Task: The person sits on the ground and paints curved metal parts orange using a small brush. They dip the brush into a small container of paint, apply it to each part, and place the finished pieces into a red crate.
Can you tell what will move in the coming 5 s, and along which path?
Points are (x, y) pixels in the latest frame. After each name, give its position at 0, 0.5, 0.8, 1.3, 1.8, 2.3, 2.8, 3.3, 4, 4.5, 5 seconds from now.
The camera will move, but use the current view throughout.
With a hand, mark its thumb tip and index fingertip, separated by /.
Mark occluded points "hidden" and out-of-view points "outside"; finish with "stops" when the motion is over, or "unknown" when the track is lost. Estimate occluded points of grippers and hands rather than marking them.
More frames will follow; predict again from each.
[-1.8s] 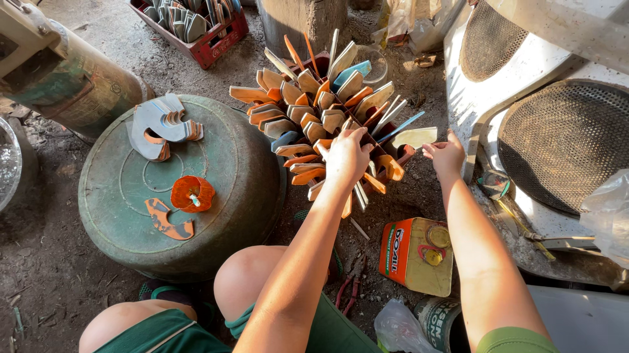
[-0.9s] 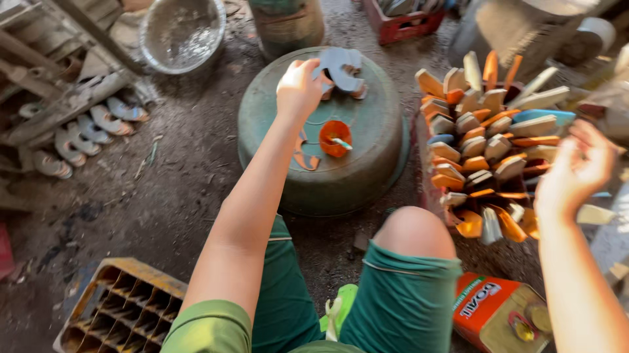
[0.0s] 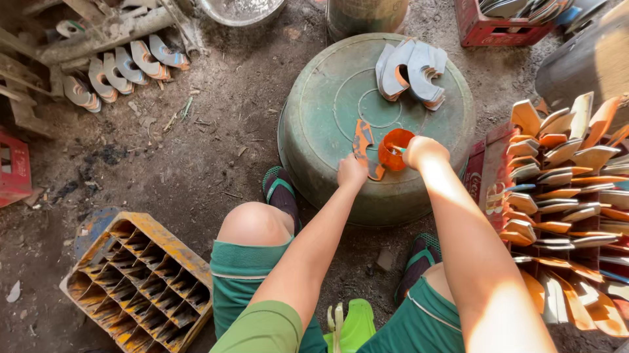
curved orange flat piece with dark patches: (364, 142) (362, 143) (362, 143) (362, 143) (362, 143) (362, 143) (366, 146) (367, 143) (371, 86) (409, 109) (425, 110)
paint-stained toothbrush: (400, 150) (415, 160) (420, 157) (426, 163) (458, 156) (471, 153) (461, 152) (466, 151) (487, 126) (470, 133) (444, 138)
small orange cup: (396, 150) (398, 157) (402, 160) (400, 155) (400, 161) (407, 156) (416, 149) stops
left hand: (366, 166)/(354, 158) (403, 184)/(376, 136) (393, 179)/(385, 140) (399, 181)/(376, 134) (401, 187)/(374, 143) (396, 175)/(379, 143) (388, 167)/(386, 154) (385, 172)/(360, 158) (365, 110)/(368, 100) (392, 129)/(399, 121) (408, 128)/(413, 118)
right hand: (410, 155)/(414, 152) (427, 161)/(427, 159) (430, 159)/(431, 157) (437, 164)/(437, 166) (475, 162)/(465, 163) (486, 162)/(475, 162) (479, 162)/(468, 162) (484, 161)/(474, 160) (503, 149)/(491, 148) (481, 159)/(481, 153) (459, 153)/(469, 146)

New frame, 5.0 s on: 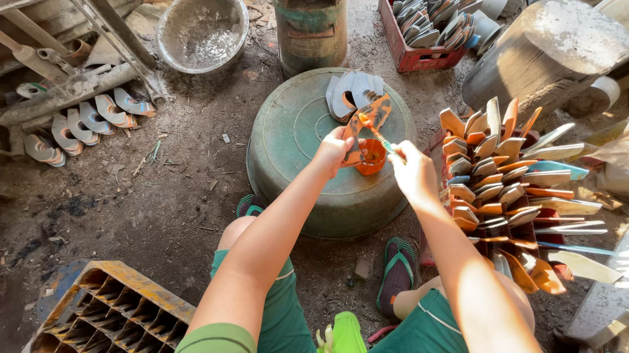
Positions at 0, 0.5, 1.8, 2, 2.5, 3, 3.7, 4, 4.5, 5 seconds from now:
curved orange flat piece with dark patches: (364, 121) (361, 122) (350, 102) (347, 106) (351, 115) (353, 116) (360, 113) stops
paint-stained toothbrush: (383, 141) (412, 128) (404, 143) (409, 132) (396, 134) (401, 130) (405, 122) (384, 130) (371, 129) (375, 126)
left hand: (353, 138)/(357, 129) (348, 136)/(353, 127) (339, 125)/(344, 112) (337, 126)/(342, 116) (341, 132)/(347, 124) (341, 130)/(348, 121) stops
right hand: (396, 151)/(403, 144) (419, 140)/(423, 134) (415, 151)/(415, 147) (421, 148)/(425, 140) (405, 145)/(406, 129) (404, 142)/(404, 127) (408, 136)/(412, 123) (393, 143)/(393, 130) (384, 144)/(382, 131) (388, 141)/(384, 130)

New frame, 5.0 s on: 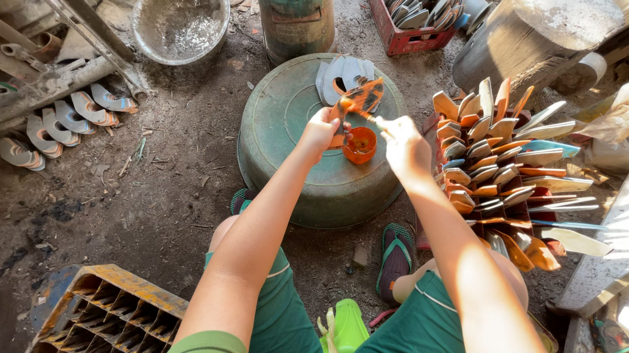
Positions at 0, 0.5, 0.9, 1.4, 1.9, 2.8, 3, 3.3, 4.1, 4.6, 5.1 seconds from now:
curved orange flat piece with dark patches: (354, 104) (353, 104) (359, 107) (353, 102) (338, 99) (357, 106) (358, 105) (357, 102) (354, 116) (336, 103) (346, 109)
paint-stained toothbrush: (371, 118) (385, 118) (412, 111) (410, 112) (385, 123) (394, 114) (374, 126) (393, 113) (368, 141) (406, 144) (382, 134)
left hand: (338, 120)/(343, 112) (339, 120)/(345, 112) (342, 121)/(348, 116) (336, 119)/(342, 112) (325, 115)/(331, 108) (346, 126)/(349, 118) (347, 122)/(351, 115) (342, 120)/(348, 113) (342, 133)/(346, 120) (323, 144)/(324, 125) (323, 133)/(327, 129)
right hand: (384, 132)/(379, 121) (393, 132)/(390, 120) (419, 124)/(419, 114) (412, 125)/(412, 112) (394, 136)/(391, 123) (399, 127)/(396, 114) (392, 135)/(391, 122) (405, 124)/(405, 111) (379, 141)/(377, 143) (411, 146)/(403, 144) (393, 145)/(390, 130)

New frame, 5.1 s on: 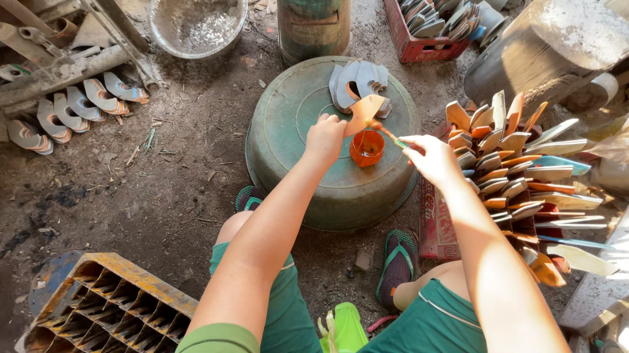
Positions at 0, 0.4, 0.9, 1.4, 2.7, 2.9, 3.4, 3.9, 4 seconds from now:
curved orange flat piece with dark patches: (362, 114) (368, 117) (357, 113) (357, 108) (369, 118) (372, 120) (371, 120) (377, 129) (375, 129)
paint-stained toothbrush: (396, 140) (380, 144) (399, 136) (408, 128) (399, 131) (403, 129) (400, 134) (408, 127) (399, 129)
right hand: (407, 152)/(404, 137) (394, 152)/(390, 143) (407, 149)/(405, 136) (413, 141)/(410, 131) (403, 143)/(404, 132) (405, 141)/(405, 131) (410, 141)/(408, 129) (410, 136)/(409, 126) (407, 138)/(406, 130)

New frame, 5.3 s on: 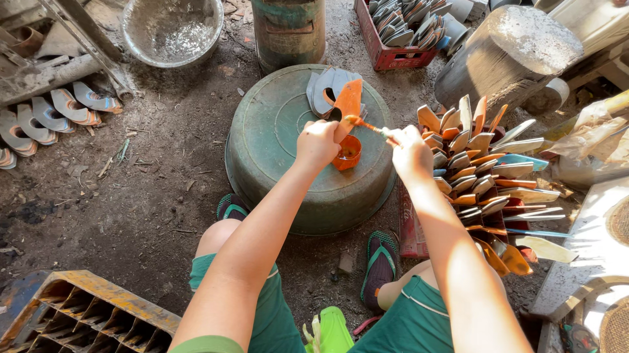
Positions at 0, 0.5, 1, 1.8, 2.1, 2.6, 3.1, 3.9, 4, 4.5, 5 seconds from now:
curved orange flat piece with dark patches: (347, 107) (352, 118) (344, 114) (340, 105) (359, 114) (360, 116) (364, 104) (379, 138) (378, 140) (329, 92) (289, 68)
paint-stained toothbrush: (379, 130) (388, 120) (375, 127) (357, 150) (397, 121) (410, 128) (391, 115) (405, 106) (400, 107) (400, 122) (355, 147)
left hand: (338, 147)/(336, 132) (331, 150)/(334, 141) (336, 153)/(332, 134) (326, 140)/(326, 129) (332, 148)/(342, 128) (335, 157)/(341, 119) (370, 150)/(340, 91) (353, 158)/(362, 119) (353, 159)/(363, 122) (310, 121)/(301, 99) (288, 108)/(262, 75)
right hand: (388, 140)/(384, 131) (403, 133)/(392, 128) (396, 139)/(381, 129) (375, 158)/(366, 147) (401, 134)/(398, 123) (415, 134)/(417, 126) (366, 132)/(369, 132) (392, 133)/(397, 121) (387, 135)/(391, 122) (405, 131)/(409, 123) (365, 146)/(367, 148)

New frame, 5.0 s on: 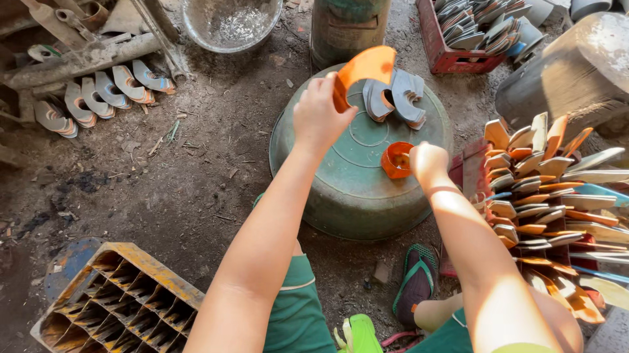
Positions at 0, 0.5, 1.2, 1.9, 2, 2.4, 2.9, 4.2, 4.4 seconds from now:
curved orange flat piece with dark patches: (363, 69) (385, 106) (397, 118) (393, 126) (392, 125) (390, 120) (393, 125) (406, 120) (408, 121)
paint-stained toothbrush: (406, 156) (416, 165) (425, 168) (436, 172) (444, 169) (473, 163) (461, 151) (422, 147) (429, 145)
left hand: (354, 111)/(333, 74) (363, 136)/(356, 104) (371, 143)/(368, 120) (372, 153)/(364, 130) (372, 153)/(363, 130) (376, 149)/(363, 129) (377, 154)/(365, 135) (382, 147)/(374, 136) (381, 146)/(376, 134)
right hand: (417, 156)/(419, 158) (417, 167)/(421, 159) (410, 168)/(407, 167) (451, 178)/(447, 173) (461, 177)/(458, 168) (481, 179)/(488, 169) (468, 174)/(470, 163) (425, 163)/(425, 153) (432, 161)/(434, 152)

